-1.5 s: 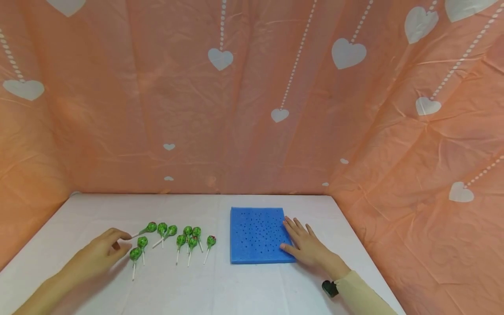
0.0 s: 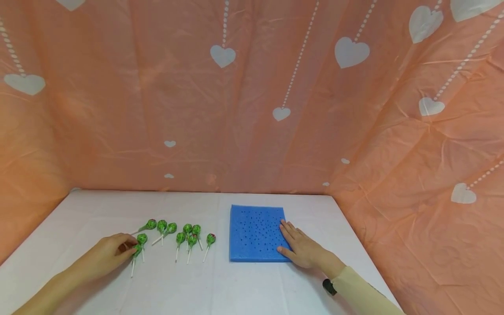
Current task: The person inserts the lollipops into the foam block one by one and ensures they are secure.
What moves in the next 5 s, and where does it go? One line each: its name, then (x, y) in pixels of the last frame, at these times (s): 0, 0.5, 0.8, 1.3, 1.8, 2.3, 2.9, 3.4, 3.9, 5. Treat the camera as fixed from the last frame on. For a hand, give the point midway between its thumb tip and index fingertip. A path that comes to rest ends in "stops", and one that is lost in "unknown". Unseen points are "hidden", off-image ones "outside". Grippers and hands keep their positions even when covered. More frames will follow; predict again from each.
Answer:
green-wrapped lollipop: (137, 250) (138, 249) (140, 246) (148, 237) (166, 223) (184, 215) (210, 208) (227, 206) (238, 211) (243, 215)
left hand: (135, 248) (135, 247) (135, 245) (144, 237) (162, 223) (180, 216) (205, 209) (223, 206) (235, 212) (241, 216)

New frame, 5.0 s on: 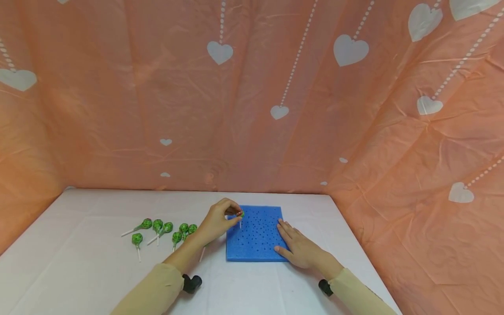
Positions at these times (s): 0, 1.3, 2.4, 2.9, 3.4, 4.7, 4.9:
green-wrapped lollipop: (207, 239) (207, 239) (207, 239) (208, 239) (208, 239) (216, 223) (219, 221)
left hand: (238, 216) (239, 217) (209, 224) (207, 237) (206, 238) (214, 223) (217, 220)

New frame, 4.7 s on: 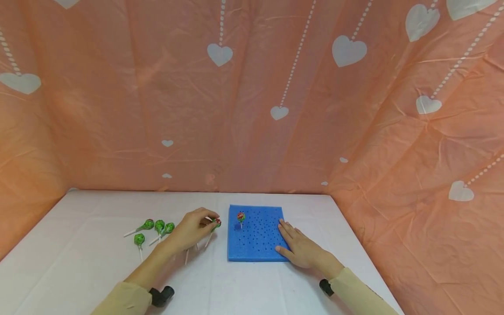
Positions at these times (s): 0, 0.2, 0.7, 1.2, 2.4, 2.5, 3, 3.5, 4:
green-wrapped lollipop: (217, 223) (220, 220) (230, 213) (242, 209) (248, 211) (249, 212) (249, 213) (250, 216) (250, 217)
left hand: (215, 223) (218, 220) (227, 213) (240, 208) (247, 211) (248, 212) (247, 214) stops

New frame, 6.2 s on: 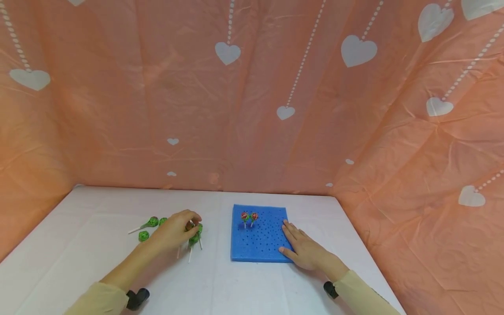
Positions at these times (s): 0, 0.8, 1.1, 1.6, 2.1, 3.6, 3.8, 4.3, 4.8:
green-wrapped lollipop: (194, 239) (194, 238) (195, 238) (196, 236) (203, 227) (244, 212) (249, 210) (258, 208) (262, 208)
left hand: (197, 226) (194, 239) (194, 240) (196, 237) (202, 228) (242, 212) (248, 212) (257, 210) (261, 209)

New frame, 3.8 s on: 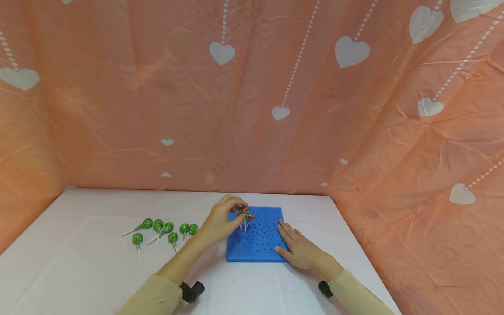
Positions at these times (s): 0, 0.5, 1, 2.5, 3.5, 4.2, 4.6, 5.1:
green-wrapped lollipop: (244, 211) (254, 209) (258, 208) (258, 215) stops
left hand: (243, 212) (253, 210) (257, 209) (257, 215) (256, 214) (238, 208) (216, 209) (187, 213)

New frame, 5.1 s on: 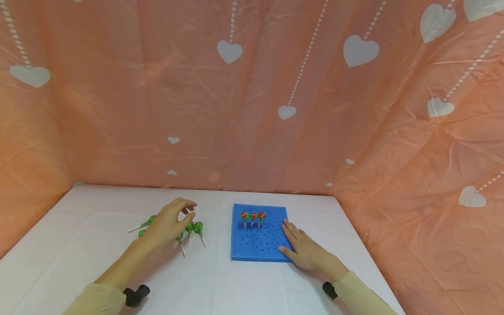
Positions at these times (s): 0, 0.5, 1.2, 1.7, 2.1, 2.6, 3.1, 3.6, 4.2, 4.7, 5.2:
green-wrapped lollipop: (179, 236) (179, 236) (179, 235) (180, 235) (185, 229) (192, 227) (201, 226) (214, 224) (232, 222) (249, 221) (262, 218)
left hand: (192, 211) (178, 227) (178, 236) (179, 235) (182, 231) (191, 227) (199, 227) (213, 224) (232, 222) (247, 222) (260, 219)

